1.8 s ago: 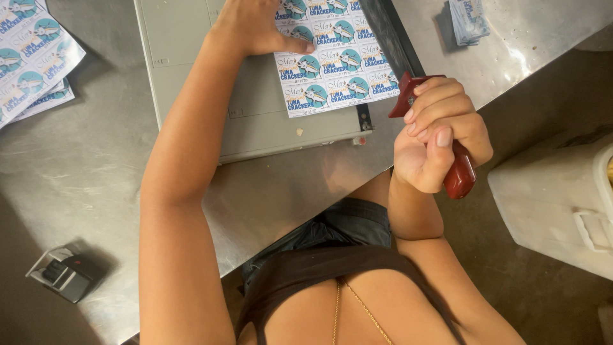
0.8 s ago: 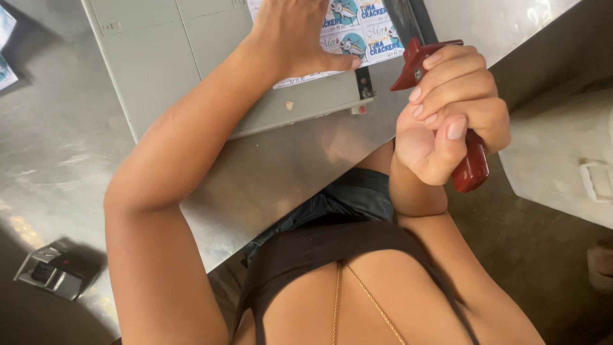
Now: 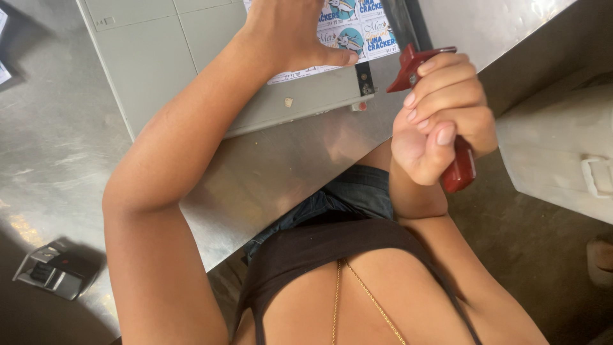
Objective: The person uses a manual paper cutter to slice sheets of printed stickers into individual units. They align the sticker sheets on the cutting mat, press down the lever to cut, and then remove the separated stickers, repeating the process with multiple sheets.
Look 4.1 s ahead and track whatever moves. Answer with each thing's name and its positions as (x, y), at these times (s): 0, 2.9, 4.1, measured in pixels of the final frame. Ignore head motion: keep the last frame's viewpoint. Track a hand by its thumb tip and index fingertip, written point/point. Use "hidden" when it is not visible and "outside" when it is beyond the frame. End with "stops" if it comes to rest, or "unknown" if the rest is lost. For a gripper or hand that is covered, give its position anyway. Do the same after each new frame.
paper cutter lever with red handle: (420, 67) (506, 29) (434, 55)
printed tuna cracker sticker sheet: (330, 21) (360, 9) hidden
left hand: (350, 64)/(320, 11) (322, 15)/outside unknown
right hand: (444, 130)/(429, 124) (568, 63)/(521, 75) (459, 111)/(439, 112)

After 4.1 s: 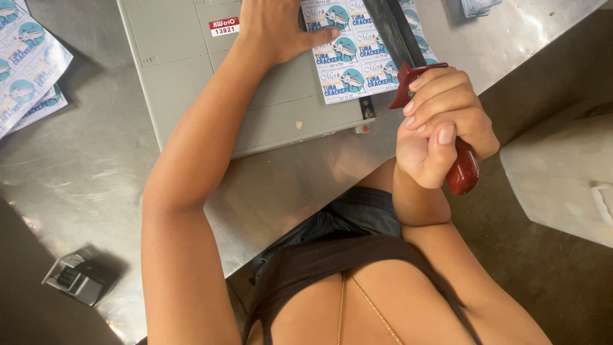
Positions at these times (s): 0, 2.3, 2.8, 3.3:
paper cutter lever with red handle: (418, 81) (424, 86) (420, 94) (422, 96)
right hand: (441, 127)/(425, 129) (458, 138)/(436, 139) (446, 148)/(429, 144) (450, 154)/(431, 146)

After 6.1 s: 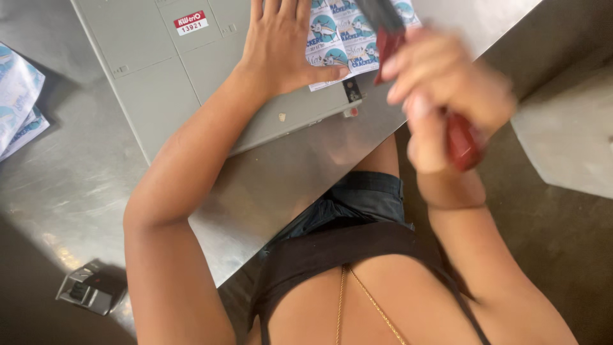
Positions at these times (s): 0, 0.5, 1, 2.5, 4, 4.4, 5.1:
paper cutter lever with red handle: (402, 53) hidden hidden (388, 43) (395, 65) (391, 66) (393, 70)
printed tuna cracker sticker sheet: (356, 29) (317, 10) (257, 24) (261, 4) (260, 7) (259, 14) (263, 20)
left hand: (344, 74)/outside (363, 48)/(366, 38) (139, 43)/(156, 34) (262, 33)/outside (265, 34)/outside (243, 26)/outside (229, 34)/(197, 17)

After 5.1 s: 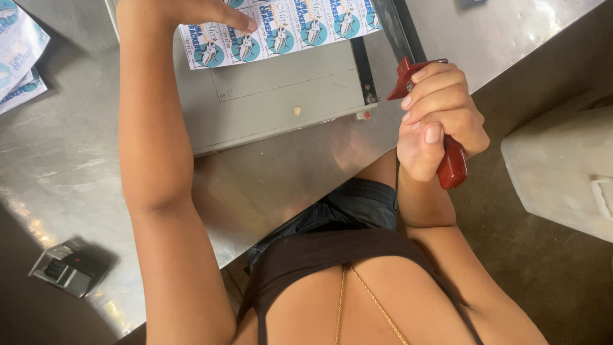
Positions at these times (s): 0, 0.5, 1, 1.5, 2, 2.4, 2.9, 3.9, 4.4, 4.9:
paper cutter lever with red handle: (414, 77) (389, 93) (420, 67) (427, 64) (421, 68) (421, 70) (419, 76) (419, 75) (420, 75) (397, 93)
printed tuna cracker sticker sheet: (280, 19) (271, 18) (272, 18) (288, 21) (302, 17) (302, 19) (302, 19) (303, 20) (304, 19) (296, 15)
left hand: (245, 27)/(214, 7) (246, 26)/(213, 3) (248, 35)/outside (247, 39)/(222, 5) (267, 34)/(245, 2) (266, 35)/(245, 4) (267, 33)/(246, 0) (270, 29)/outside (271, 27)/(251, 0) (272, 21)/outside
right hand: (432, 127)/(420, 125) (388, 142)/(387, 142) (428, 110)/(421, 118) (441, 109)/(433, 112) (435, 117)/(428, 121) (434, 118)/(426, 123) (428, 121)/(422, 126) (428, 123)/(424, 128) (427, 125)/(422, 129) (398, 138)/(397, 140)

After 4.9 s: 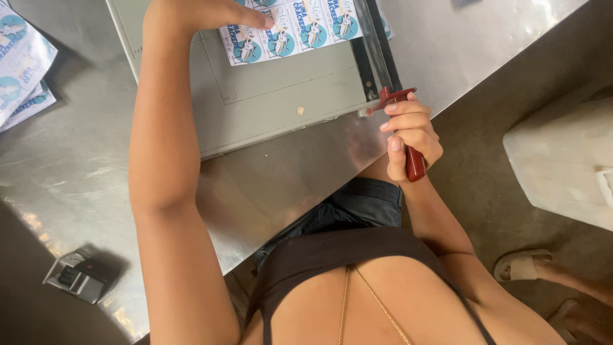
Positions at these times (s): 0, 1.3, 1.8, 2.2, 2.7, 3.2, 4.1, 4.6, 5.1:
paper cutter lever with red handle: (390, 92) (429, 66) (426, 66) (423, 66) (423, 68) (422, 71) (422, 72) (403, 89) (392, 91)
printed tuna cracker sticker sheet: (287, 19) hidden hidden hidden (318, 12) (318, 12) (316, 17) (308, 15) (307, 13)
right hand: (393, 136)/(392, 139) (436, 104)/(432, 114) (437, 109)/(429, 114) (435, 109)/(428, 117) (438, 108)/(430, 118) (435, 112)/(427, 122) (434, 113)/(425, 121) (410, 131)/(405, 134) (395, 132)/(394, 136)

